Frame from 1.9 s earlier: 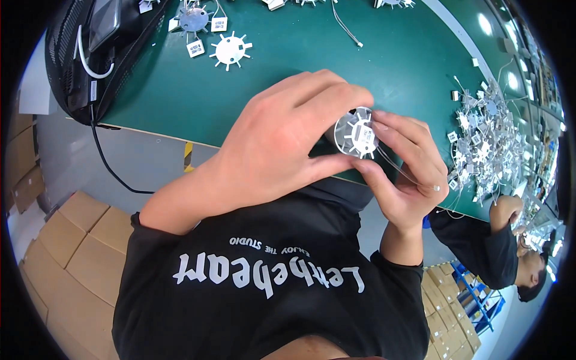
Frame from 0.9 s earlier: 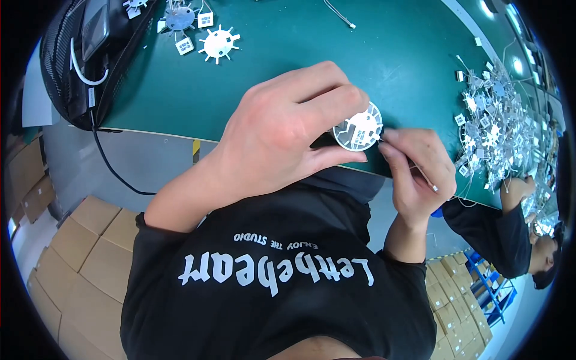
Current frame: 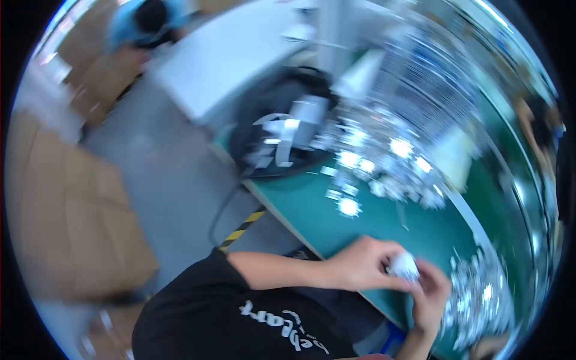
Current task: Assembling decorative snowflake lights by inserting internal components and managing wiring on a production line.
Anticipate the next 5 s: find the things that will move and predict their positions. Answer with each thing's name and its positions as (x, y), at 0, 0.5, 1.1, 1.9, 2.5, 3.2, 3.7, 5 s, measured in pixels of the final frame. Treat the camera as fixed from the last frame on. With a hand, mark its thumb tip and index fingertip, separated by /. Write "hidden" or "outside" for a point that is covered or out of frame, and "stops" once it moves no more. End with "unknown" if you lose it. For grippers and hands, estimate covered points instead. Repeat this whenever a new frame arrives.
white round lamp housing: (402, 267) (525, 168) hidden hidden hidden hidden hidden hidden
white round lamp housing: hidden (494, 167) (478, 148) (389, 265) (386, 267) (368, 286) (368, 284) (361, 279)
spoked LED plate with wires: hidden hidden hidden hidden hidden hidden (381, 182) (395, 289)
left hand: (401, 287)/(405, 260) (377, 285)/(389, 268) (379, 281)/(385, 269) (370, 286)/(410, 241) (359, 299)/(394, 264) (360, 295)/(385, 280) (359, 294)/(379, 281) (383, 301)/(402, 273)
right hand: (405, 285)/(415, 262) (517, 174)/(512, 170) (481, 159)/(480, 142) (402, 279)/(415, 265) (382, 285)/(391, 279) (410, 256)/(411, 251) (396, 190)/(394, 179) (401, 293)/(415, 286)

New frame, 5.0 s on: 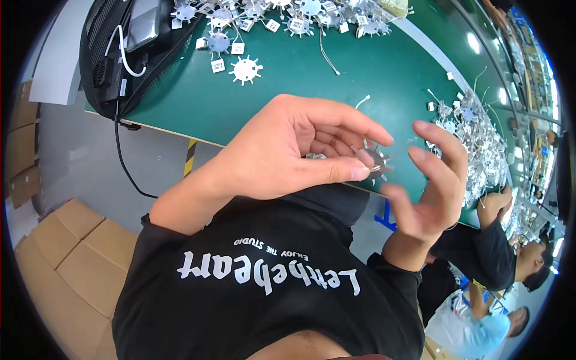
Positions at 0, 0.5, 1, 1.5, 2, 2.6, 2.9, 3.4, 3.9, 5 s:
white round lamp housing: (317, 159) (332, 153) (336, 147) (335, 148) (302, 138) (332, 150) (332, 142) (340, 121) outside hidden
spoked LED plate with wires: (374, 161) (360, 155) (342, 146) (340, 146) (307, 132) (342, 150) (340, 141) (355, 135) hidden hidden
left hand: (362, 186)/(376, 134) (342, 168)/(351, 121) (335, 166)/(335, 133) (331, 164)/(335, 135) (298, 146)/(301, 117) (334, 167)/(339, 136) (337, 165)/(339, 131) (351, 141)/(349, 96) (353, 142)/(365, 119) (356, 148)/(366, 130)
right hand: (385, 165)/(404, 152) (352, 175)/(374, 148) (337, 170)/(350, 142) (336, 173)/(344, 146) (314, 161)/(321, 151) (345, 166)/(360, 143) (356, 167)/(364, 138) (367, 143)/(368, 104) outside (444, 44)/(439, 38)

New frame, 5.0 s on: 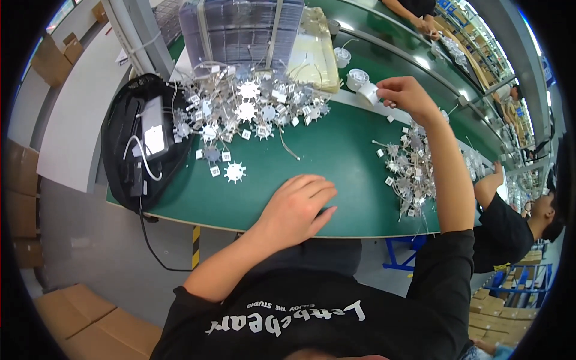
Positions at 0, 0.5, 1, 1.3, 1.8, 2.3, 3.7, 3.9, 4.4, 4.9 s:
white round lamp housing: (368, 94) (343, 143) (323, 179) (310, 203) (316, 213) (321, 212) (320, 201) (317, 203) (310, 199) (310, 199)
spoked LED plate with wires: (212, 154) (212, 154) (212, 154) (212, 154) (212, 154) (212, 154) (212, 154) (213, 153) (260, 179) (328, 215)
white round lamp housing: (357, 79) (336, 120) stops
left hand: (330, 208)/(333, 192) (333, 197)/(336, 161) (334, 174)/(332, 137) (309, 221)/(320, 179) (310, 227)/(322, 197) (313, 225)/(325, 195) (326, 213)/(318, 191) (324, 209)/(315, 187) (327, 214)/(312, 174) (313, 206)/(333, 197)
right hand: (378, 93)/(374, 89) (351, 164)/(348, 130) (353, 166)/(353, 139) (333, 211)/(334, 191) (329, 230)/(332, 230) (345, 220)/(344, 222) (345, 211)/(346, 208) (241, 153)/(227, 152) (255, 100)/(245, 94) (356, 206)/(351, 204)

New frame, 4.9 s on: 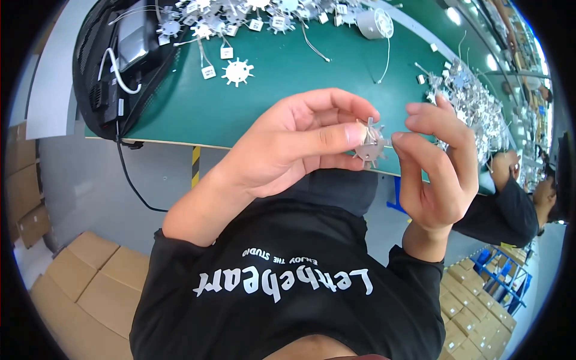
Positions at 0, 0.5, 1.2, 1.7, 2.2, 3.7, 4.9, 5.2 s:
white round lamp housing: (338, 117) (338, 117) (342, 127) (344, 124) (347, 125) (349, 123) (360, 120) (391, 116)
spoked LED plate with wires: (370, 143) (389, 133) (348, 126) (344, 119) (353, 125) (347, 123) (345, 124) (364, 136)
left hand: (351, 126)/(375, 119) (349, 139)/(362, 85) (334, 146)/(342, 104) (339, 146)/(340, 104) (341, 147)/(346, 107) (337, 144)/(337, 113) (341, 145)/(348, 109) (363, 143)/(350, 88)
right hand: (401, 138)/(399, 134) (383, 152)/(397, 131) (355, 150)/(360, 124) (359, 144)/(361, 117) (360, 140)/(364, 116) (355, 148)/(353, 124) (379, 139)/(382, 109) (373, 141)/(368, 100)

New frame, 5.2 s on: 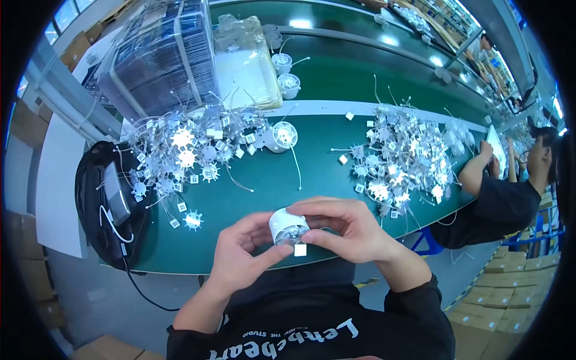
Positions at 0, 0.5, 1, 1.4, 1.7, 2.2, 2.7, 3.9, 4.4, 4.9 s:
white round lamp housing: (288, 226) (342, 34) (347, 13) hidden hidden hidden hidden hidden hidden hidden
white round lamp housing: (288, 85) (288, 85) (292, 77) (295, 184) (281, 234) (277, 236) (276, 234) (252, 246) (266, 239) (276, 233)
spoked LED plate with wires: hidden hidden hidden hidden hidden hidden hidden (249, 160) (279, 241) (286, 224)
left hand: (291, 243)/(270, 204) (294, 224)/(282, 188) (293, 227)/(290, 207) (306, 228)/(274, 182) (287, 246)/(285, 214) (275, 233)/(279, 209) (291, 247)/(277, 215) (260, 259)/(237, 206) (275, 254)/(276, 227) (280, 247)/(266, 203)
right hand: (303, 237)/(286, 207) (356, 35)/(342, 35) (302, 63)/(300, 57) (329, 155)/(314, 136) (327, 233)/(312, 221) (286, 287)/(289, 278) (250, 202)/(252, 189) (262, 106)/(238, 91) (308, 247)/(297, 225) (300, 241)/(293, 222)

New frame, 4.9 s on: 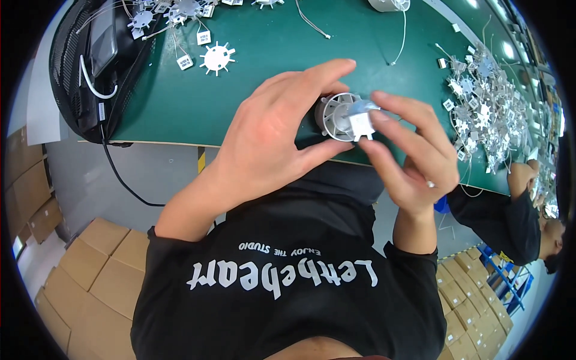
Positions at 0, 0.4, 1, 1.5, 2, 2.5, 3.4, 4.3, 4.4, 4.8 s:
white round lamp housing: (339, 116) (345, 118) (345, 120) (345, 116) (379, 42) hidden hidden hidden hidden hidden
spoked LED plate with wires: (362, 110) (353, 112) (346, 118) (347, 117) (381, 47) hidden hidden hidden hidden hidden
white round lamp housing: hidden hidden hidden hidden hidden hidden (403, 138) (384, 128) (386, 134) (361, 132)
left hand: (332, 138)/(344, 67) (337, 138)/(343, 92) (339, 139)/(338, 103) (343, 142)/(345, 96) (371, 107)/(355, 55) (359, 114)/(365, 96) (360, 151)/(389, 99) (345, 129)/(372, 87) (341, 132)/(368, 92) (352, 137)/(371, 100)
right hand: (367, 139)/(380, 110) (358, 138)/(363, 109) (357, 141)/(362, 118) (386, 124)/(392, 97) (398, 56)/(384, 20) unknown

